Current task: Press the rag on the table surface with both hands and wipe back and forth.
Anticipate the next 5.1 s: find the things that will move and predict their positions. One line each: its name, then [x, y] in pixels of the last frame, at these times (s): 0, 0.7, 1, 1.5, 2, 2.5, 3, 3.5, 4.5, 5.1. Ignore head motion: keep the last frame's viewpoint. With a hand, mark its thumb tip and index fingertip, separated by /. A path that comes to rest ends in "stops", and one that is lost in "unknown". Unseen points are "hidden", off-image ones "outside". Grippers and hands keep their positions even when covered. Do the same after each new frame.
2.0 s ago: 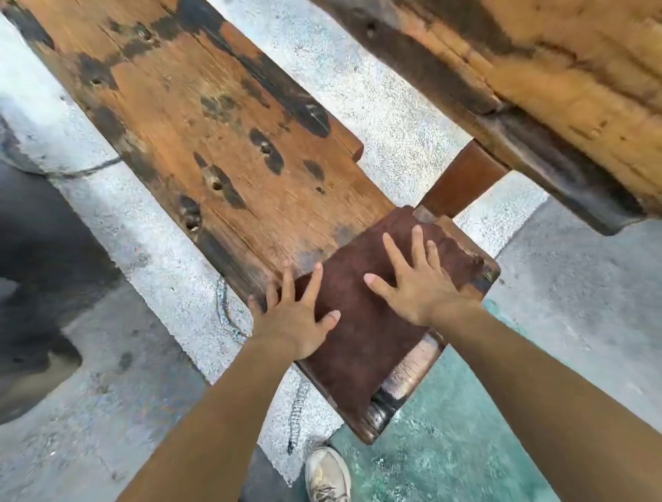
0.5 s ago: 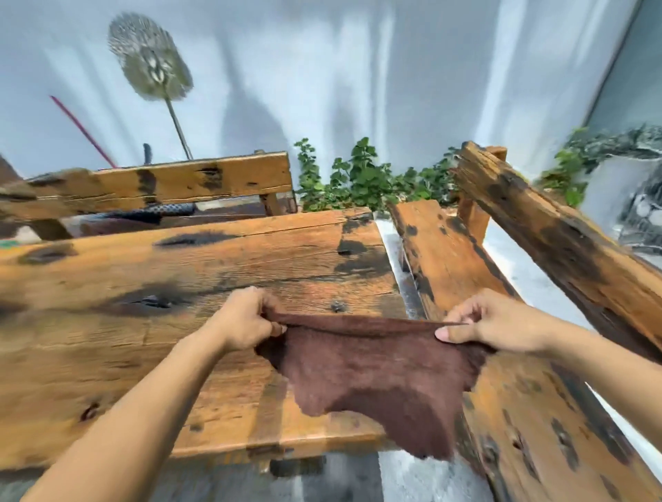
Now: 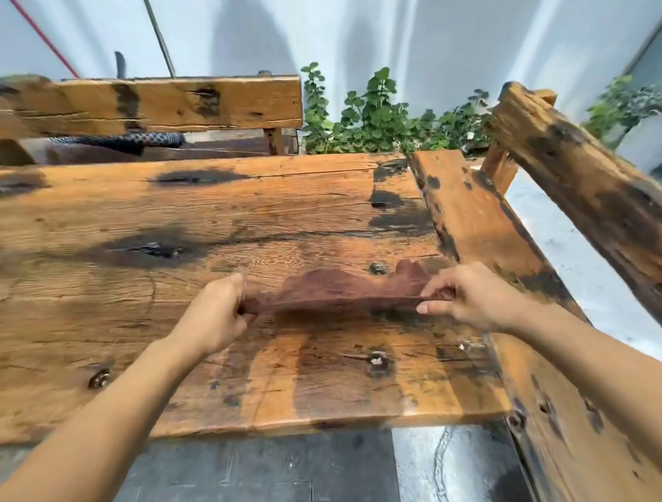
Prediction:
brown cloth rag: [341, 290] [353, 370] [357, 372] [357, 320] [357, 263] [355, 212] [354, 180] [349, 165] [356, 212] [358, 289]
left hand: [247, 316]/[261, 311] [337, 373]/[326, 338] [338, 374]/[326, 340] [337, 320]/[325, 295] [340, 262]/[328, 243] [342, 207]/[331, 191] [341, 173]/[332, 162] [339, 156]/[329, 147] [340, 210]/[332, 195] [341, 294]/[332, 269]
right hand: [418, 309]/[422, 305] [374, 373]/[390, 340] [381, 362]/[395, 334] [381, 306]/[393, 285] [376, 252]/[387, 236] [372, 204]/[381, 190] [366, 169]/[376, 158] [360, 152]/[370, 144] [376, 208]/[381, 193] [385, 297]/[386, 272]

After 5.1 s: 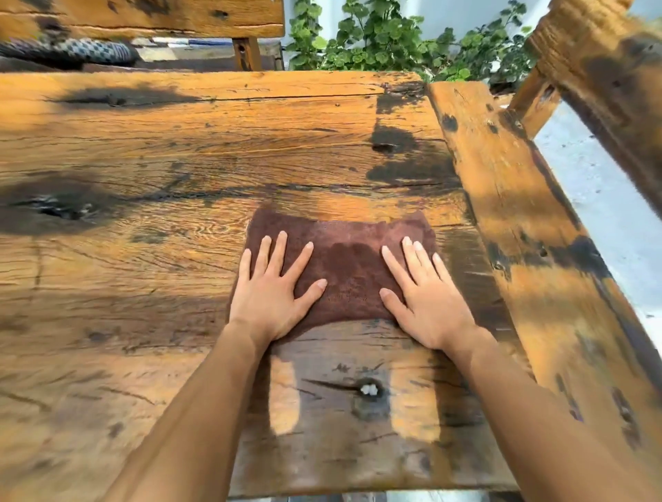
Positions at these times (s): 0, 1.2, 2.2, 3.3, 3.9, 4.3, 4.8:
brown cloth rag: [346, 272] [324, 429] [293, 293] [277, 122] [280, 94] [278, 98] [264, 137]
left hand: [320, 281]/[310, 241] [286, 435]/[260, 381] [261, 271]/[238, 242] [257, 99]/[243, 83] [260, 74]/[249, 63] [258, 85]/[251, 72] [242, 128]/[235, 109]
right hand: [386, 287]/[389, 247] [358, 426]/[382, 371] [322, 266]/[348, 233] [295, 101]/[318, 85] [293, 73]/[315, 63] [290, 85]/[311, 71] [280, 126]/[303, 107]

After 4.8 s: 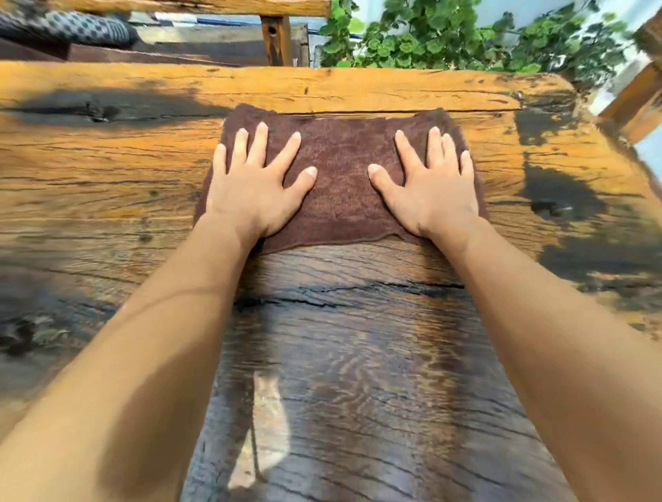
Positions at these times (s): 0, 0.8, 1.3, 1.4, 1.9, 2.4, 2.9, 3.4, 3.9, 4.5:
brown cloth rag: [341, 181] outside outside outside outside outside [240, 424] [244, 265] [247, 142] [254, 106]
left hand: [311, 170]/[295, 134] outside/[218, 421] outside outside outside outside [195, 382]/[166, 308] [203, 230]/[175, 185] [213, 111]/[195, 85] [220, 72]/[207, 57]
right hand: [374, 167]/[402, 133] outside/[390, 399] outside outside outside outside [286, 387]/[338, 310] [273, 232]/[317, 185] [268, 113]/[303, 86] [270, 71]/[303, 57]

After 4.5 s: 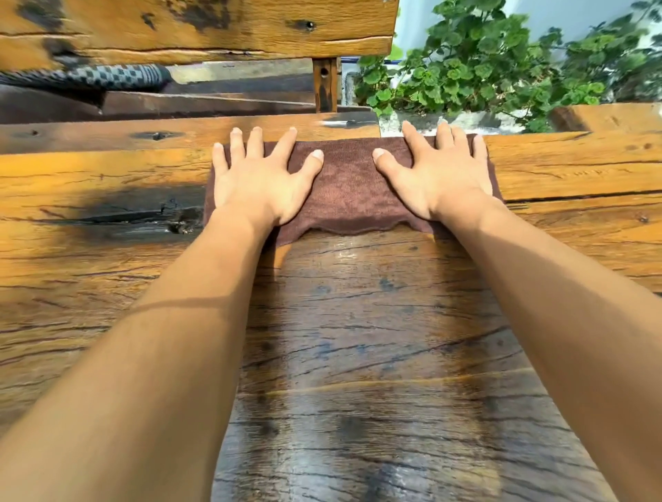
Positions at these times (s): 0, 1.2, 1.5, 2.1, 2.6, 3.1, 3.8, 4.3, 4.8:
brown cloth rag: [350, 186] outside outside hidden hidden hidden outside [161, 385] [204, 207]
left hand: [317, 154]/[291, 130] outside/[270, 438] outside unknown
right hand: [380, 150]/[408, 123] outside/[465, 429] outside unknown

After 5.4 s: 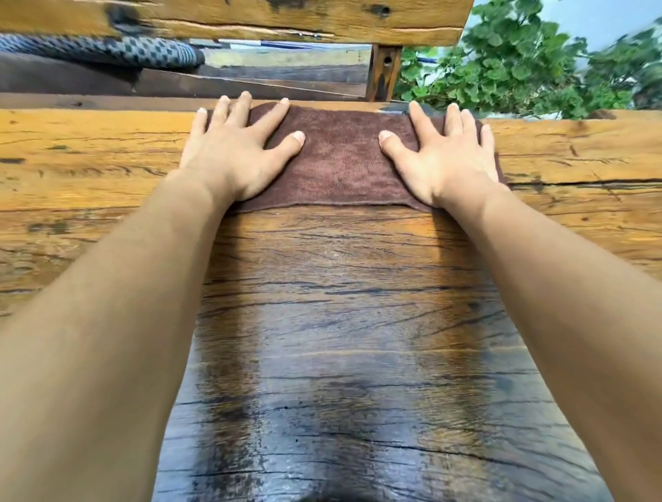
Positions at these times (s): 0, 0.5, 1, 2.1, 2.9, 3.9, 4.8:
brown cloth rag: [341, 159] [346, 238] outside hidden hidden [138, 469] [207, 155]
left hand: [301, 137]/[284, 103] [295, 236]/[276, 183] outside/[247, 448] unknown
right hand: [385, 134]/[415, 105] [401, 231]/[431, 183] outside/[491, 437] unknown

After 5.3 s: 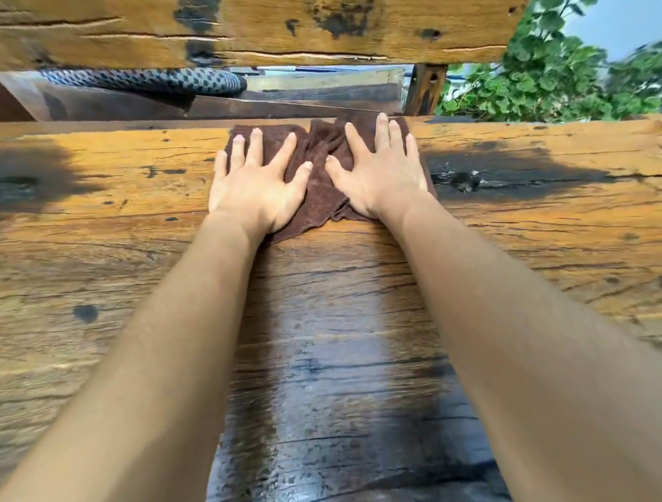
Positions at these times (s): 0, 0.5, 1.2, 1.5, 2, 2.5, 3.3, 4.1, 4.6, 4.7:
brown cloth rag: [321, 176] [328, 305] outside hidden hidden hidden [204, 457] [212, 176] [212, 168] [209, 172]
left hand: [305, 166]/[291, 136] [305, 304]/[291, 246] outside unknown
right hand: [331, 158]/[352, 124] [347, 294]/[369, 233] outside unknown

